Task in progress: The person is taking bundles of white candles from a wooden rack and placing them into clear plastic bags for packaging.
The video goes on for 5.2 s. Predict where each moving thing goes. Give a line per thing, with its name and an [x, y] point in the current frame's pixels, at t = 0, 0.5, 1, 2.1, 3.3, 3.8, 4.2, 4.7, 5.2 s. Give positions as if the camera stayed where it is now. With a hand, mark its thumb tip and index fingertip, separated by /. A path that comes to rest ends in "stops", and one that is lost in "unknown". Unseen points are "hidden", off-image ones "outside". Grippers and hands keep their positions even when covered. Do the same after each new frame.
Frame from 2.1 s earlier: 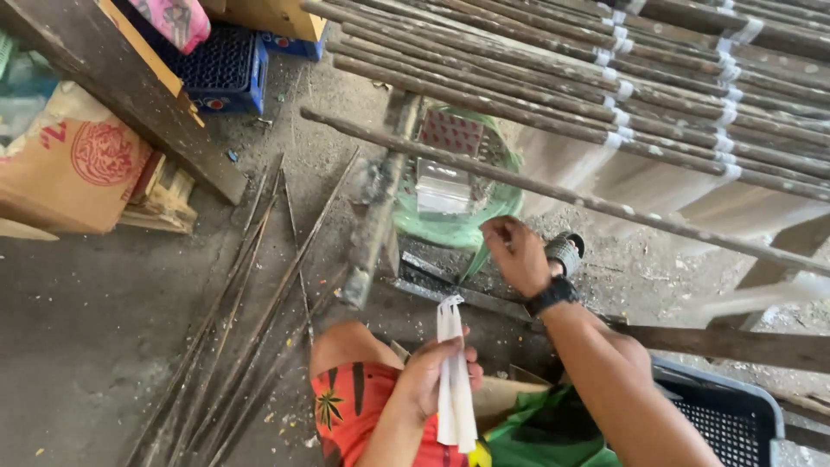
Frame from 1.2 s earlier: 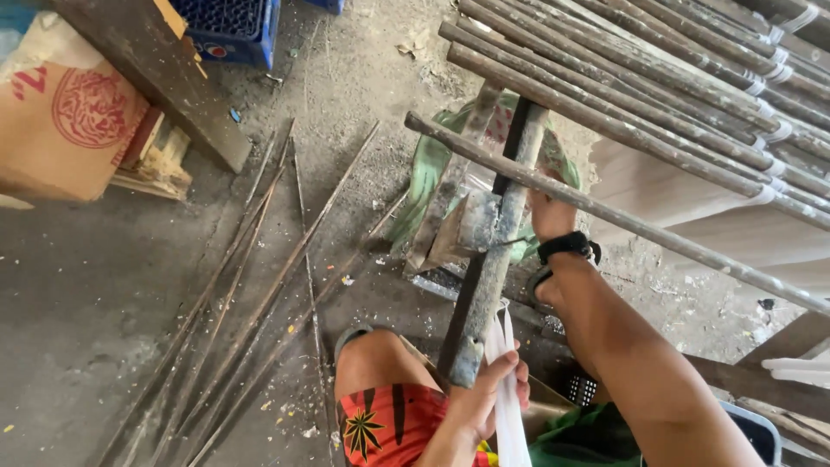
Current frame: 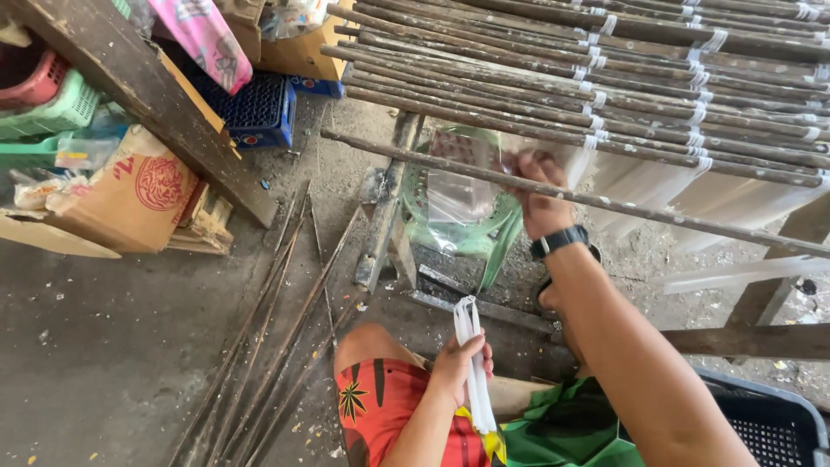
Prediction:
bundle of white candles: [475, 366] [492, 378] [533, 460] [558, 439] [541, 430] [500, 437] [507, 444] [508, 438] [540, 411]
clear plastic bag: [503, 175] [519, 353] outside [569, 444] [558, 377] [534, 355] [505, 373] [518, 396] [547, 392]
left hand: [487, 338]/[483, 332] [508, 360]/[500, 347] [561, 462]/[554, 439] [581, 453]/[566, 431] [542, 452]/[536, 419] [524, 423]/[527, 393] [519, 405]/[526, 412] [492, 390]/[503, 405] [548, 455]/[501, 387]
right hand: [520, 163]/[521, 163] [514, 378]/[514, 370] outside/[573, 405] [576, 417]/[577, 416] [579, 401]/[577, 400] [530, 412]/[526, 405] [521, 400]/[515, 397] [533, 396]/[527, 395] [556, 388]/[548, 393]

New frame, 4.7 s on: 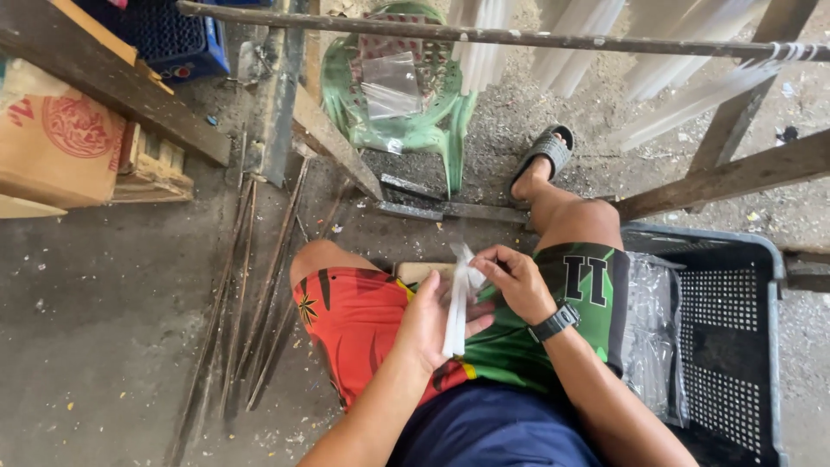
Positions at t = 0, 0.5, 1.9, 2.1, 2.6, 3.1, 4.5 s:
bundle of white candles: [459, 305] [477, 271] [618, 283] [646, 294] [721, 339] [658, 332] hidden
clear plastic bag: [464, 266] [482, 253] [620, 279] [648, 291] [721, 339] [658, 332] hidden
bundle of white candles: [700, 104] [700, 104] [700, 104] [700, 104] hidden hidden [703, 77]
left hand: [437, 265]/[454, 278] [484, 307]/[439, 257] [571, 295]/[560, 267] [599, 296]/[585, 269] [674, 366]/[670, 307] [680, 344]/[666, 316] [753, 100]/[723, 47]
right hand: [477, 263]/[473, 264] [490, 247]/[484, 254] [657, 294]/[638, 268] [690, 307]/[663, 284] [748, 336]/[718, 317] [667, 328]/[665, 329] outside

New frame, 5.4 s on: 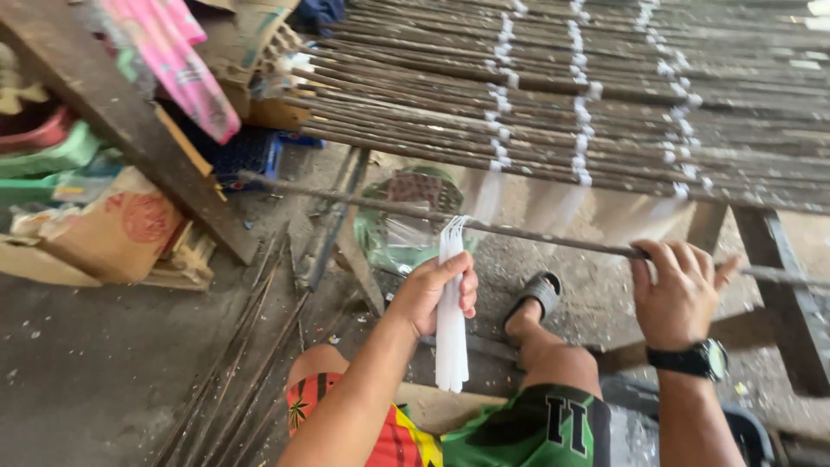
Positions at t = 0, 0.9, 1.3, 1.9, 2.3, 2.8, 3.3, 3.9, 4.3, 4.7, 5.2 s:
bundle of white candles: [451, 309] [290, 426] [418, 405] [411, 375] [406, 353] [414, 361] [415, 367] [386, 359] [445, 427] [402, 388] [460, 429]
clear plastic bag: hidden hidden hidden hidden hidden hidden [433, 199] [431, 279] [523, 416] [459, 350] [496, 391]
long wooden rod: [538, 236] [361, 223] [332, 294] [295, 382] stops
left hand: [468, 259]/[466, 271] [273, 377]/[275, 385] [404, 352]/[406, 360] [419, 329]/[422, 345] [409, 311]/[411, 328] [419, 318]/[419, 333] [419, 320]/[419, 335] [401, 337]/[400, 320] [486, 417]/[477, 429] [417, 347]/[411, 355] [493, 419]/[486, 404]
right hand: [635, 260]/[638, 252] [412, 176]/[402, 174] [269, 360]/[264, 347] [429, 226]/[427, 224] [430, 218]/[435, 217] [438, 198]/[437, 199] [444, 187]/[436, 193] [461, 267]/[460, 270] [516, 458]/[518, 359] [525, 422]/[516, 420] [503, 392]/[509, 400]

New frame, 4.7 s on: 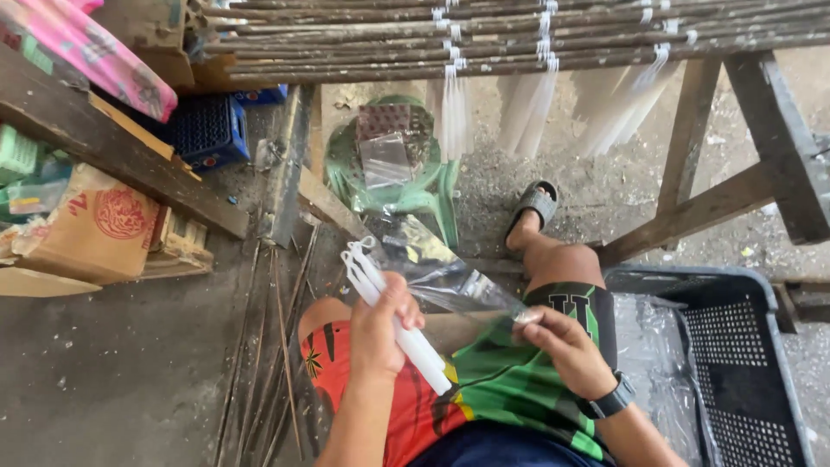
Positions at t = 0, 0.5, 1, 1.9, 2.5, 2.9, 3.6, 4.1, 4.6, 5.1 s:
bundle of white candles: [396, 322] [465, 347] [439, 363] [458, 343] [453, 333] [462, 341] [467, 341] [473, 311] [467, 285] [527, 315]
clear plastic bag: [451, 275] [495, 306] [504, 313] [494, 279] [472, 267] [471, 268] [478, 280] [480, 301] [471, 279] [529, 310]
left hand: [403, 280]/[400, 289] [495, 332]/[487, 320] [458, 335]/[454, 337] [473, 355]/[472, 348] [465, 337]/[476, 331] [478, 342]/[487, 337] [473, 316]/[478, 319] [475, 328]/[458, 297] [453, 298]/[437, 279] [491, 341]/[492, 335]
right hand: [526, 328]/[518, 328] [502, 305]/[509, 311] [520, 305]/[521, 293] [487, 293]/[489, 294] [490, 291]/[491, 284] [497, 274]/[497, 275] [478, 312]/[475, 309] [491, 289]/[485, 289] [490, 340]/[477, 344] [543, 303]/[528, 291]

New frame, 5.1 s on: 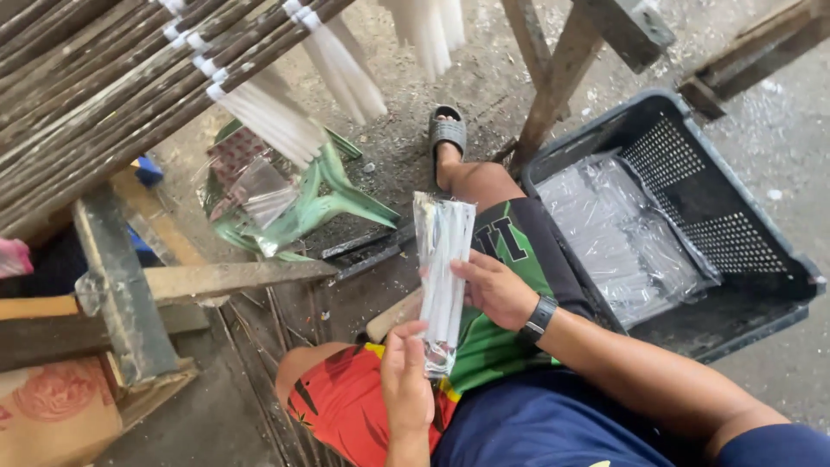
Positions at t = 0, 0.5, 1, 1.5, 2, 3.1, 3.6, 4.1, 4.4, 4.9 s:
bundle of white candles: [444, 285] [520, 270] [698, 257] [630, 275] hidden hidden hidden hidden hidden hidden
clear plastic bag: [444, 279] [517, 269] [698, 257] [630, 275] hidden hidden hidden hidden hidden hidden
clear plastic bag: hidden hidden hidden hidden hidden hidden hidden [210, 219] [317, 199] [384, 106]
long wooden rod: hidden hidden hidden hidden hidden [350, 61] [350, 61] [350, 61] [350, 61] [372, 40]
bundle of white candles: [270, 126] [270, 126] [270, 126] [270, 126] [270, 126] [270, 126] [270, 126] [270, 126] [270, 126] [285, 140]
left hand: [415, 338]/[421, 324] [501, 318]/[487, 290] [578, 331]/[568, 304] [591, 306]/[573, 291] [516, 271]/[500, 251] [338, 285]/[344, 277] [316, 272]/[319, 263] [315, 276]/[329, 268] [332, 278]/[338, 272] [274, 201]/[249, 191]
right hand: [453, 263]/[439, 256] [528, 251]/[510, 233] [697, 248]/[703, 239] [644, 278]/[635, 276] [622, 263]/[622, 258] [255, 230]/[253, 223] [171, 212]/[175, 224] [212, 224]/[209, 225] [291, 193]/[295, 186] [342, 61]/[326, 27]

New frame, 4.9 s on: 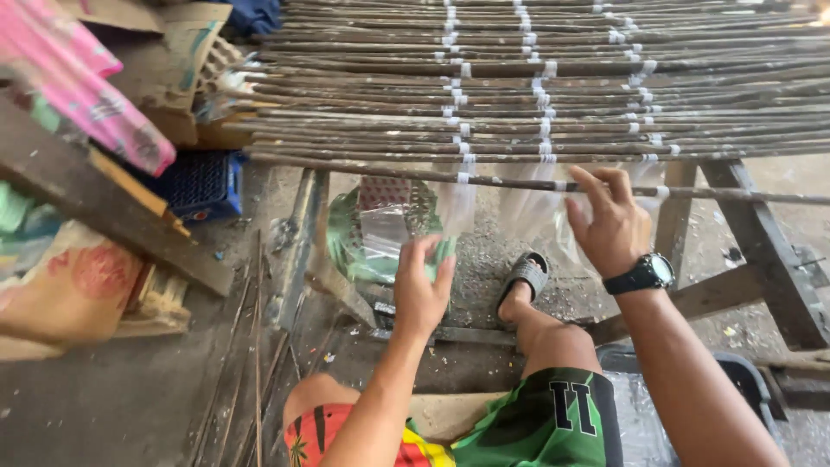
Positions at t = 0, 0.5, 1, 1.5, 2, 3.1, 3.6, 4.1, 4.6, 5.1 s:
clear plastic bag: [577, 246] [599, 318] [561, 322] [562, 300] [557, 289] [505, 434] [509, 419] [502, 414] [490, 433] [491, 439]
long wooden rod: [545, 185] [548, 249] [557, 259] [526, 244] [524, 231] [521, 275] stops
bundle of white candles: [456, 214] [480, 310] [466, 324] [434, 322] [352, 309] [430, 395] [440, 414] [435, 407] [438, 407] [455, 404]
left hand: [452, 257]/[437, 238] [499, 301]/[492, 285] [487, 326]/[484, 312] [455, 322]/[456, 327] [374, 323]/[381, 304] [458, 436]/[453, 422] [477, 445]/[465, 425] [468, 428]/[463, 428] [470, 424]/[462, 419] [472, 434]/[461, 418]
right hand: [567, 201]/[573, 176] [598, 272]/[598, 252] [563, 268]/[563, 240] [539, 251]/[545, 242] [548, 235]/[560, 228] [519, 380]/[513, 355] [546, 387]/[549, 385] [545, 409]/[554, 384] [505, 425]/[513, 429] [496, 431]/[499, 433]

